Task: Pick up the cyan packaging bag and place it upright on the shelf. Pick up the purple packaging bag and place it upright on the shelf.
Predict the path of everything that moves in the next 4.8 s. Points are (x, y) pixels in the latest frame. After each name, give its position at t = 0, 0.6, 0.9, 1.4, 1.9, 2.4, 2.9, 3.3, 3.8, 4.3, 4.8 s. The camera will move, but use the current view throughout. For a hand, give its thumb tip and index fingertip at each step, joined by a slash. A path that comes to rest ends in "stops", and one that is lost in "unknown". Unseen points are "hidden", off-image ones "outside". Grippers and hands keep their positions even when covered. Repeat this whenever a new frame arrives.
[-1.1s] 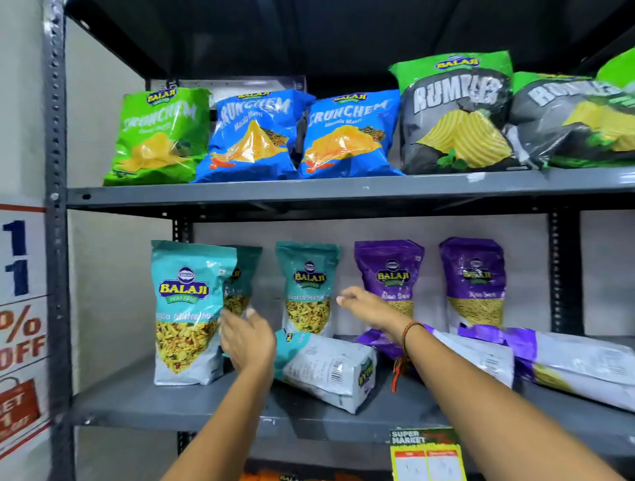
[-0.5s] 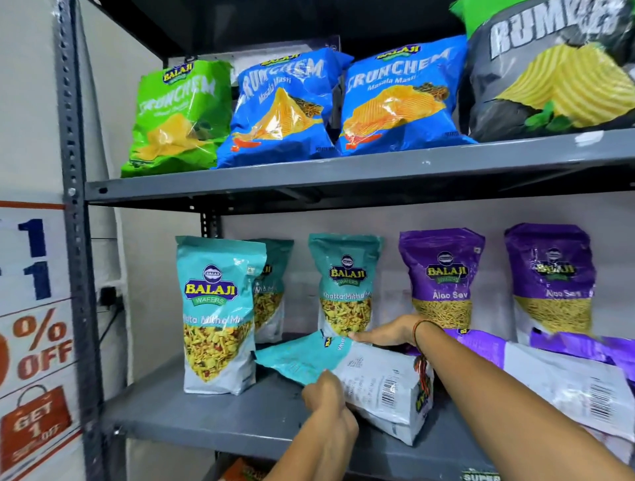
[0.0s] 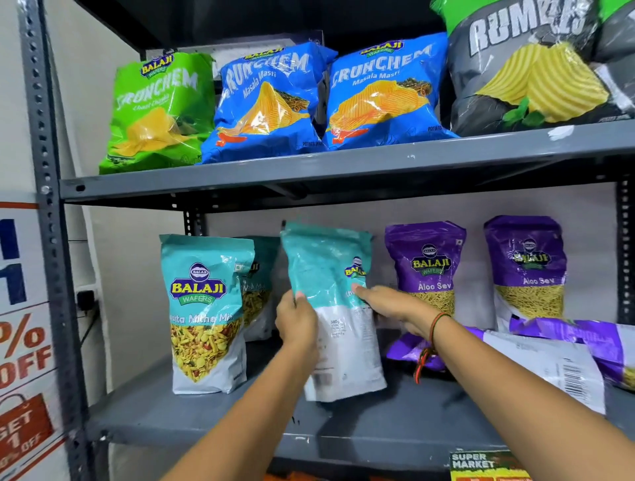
purple Aloo Sev bag: (516, 365) (516, 365) (516, 365) (516, 365) (516, 365) (516, 365) (512, 368) (492, 299) (473, 310) (464, 317) (471, 309)
left hand: (297, 294)/(310, 294) (280, 307)/(309, 316) (293, 332)/(316, 338) (319, 340)/(320, 338) (339, 352)/(324, 330) (437, 339)/(363, 309) (488, 361)/(478, 362) (457, 288)/(467, 280) (406, 296)/(438, 309) (443, 328)/(448, 327) (500, 353)/(447, 335)
right hand: (350, 282)/(353, 305) (362, 344)/(377, 323) (320, 369)/(347, 336) (361, 370)/(357, 347) (367, 348)/(361, 346) (459, 272)/(453, 265) (473, 322)/(473, 327) (502, 260)/(499, 284) (498, 349)/(500, 334) (481, 373)/(496, 337) (506, 357)/(510, 322)

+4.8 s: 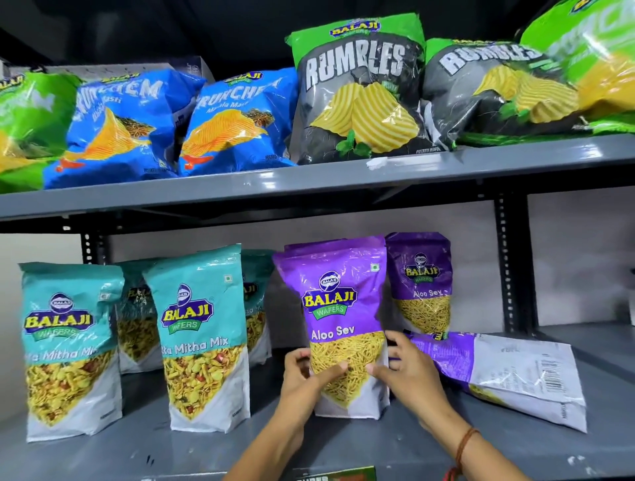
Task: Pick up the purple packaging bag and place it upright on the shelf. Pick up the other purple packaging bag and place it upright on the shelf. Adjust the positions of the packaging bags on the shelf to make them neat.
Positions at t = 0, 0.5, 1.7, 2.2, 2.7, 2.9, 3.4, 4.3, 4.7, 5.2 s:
purple Aloo Sev bag: (501, 372) (501, 372) (476, 312) (495, 317) (488, 311) (477, 312) (475, 311) (486, 316) stops
left hand: (351, 371)/(321, 354) (482, 372)/(442, 375) (475, 324)/(473, 314) (458, 341)/(461, 342) (507, 342)/(463, 326) (503, 356)/(471, 329) (496, 371)/(460, 337) (345, 395)/(311, 358) (336, 402)/(315, 366) (214, 341)/(174, 334)
right hand: (362, 374)/(372, 338) (463, 285)/(464, 283) (511, 343)/(524, 321) (511, 360)/(508, 327) (520, 356)/(513, 337) (515, 357)/(503, 334) (511, 363)/(495, 334) (348, 399)/(366, 348) (340, 405)/(355, 359) (269, 370)/(291, 321)

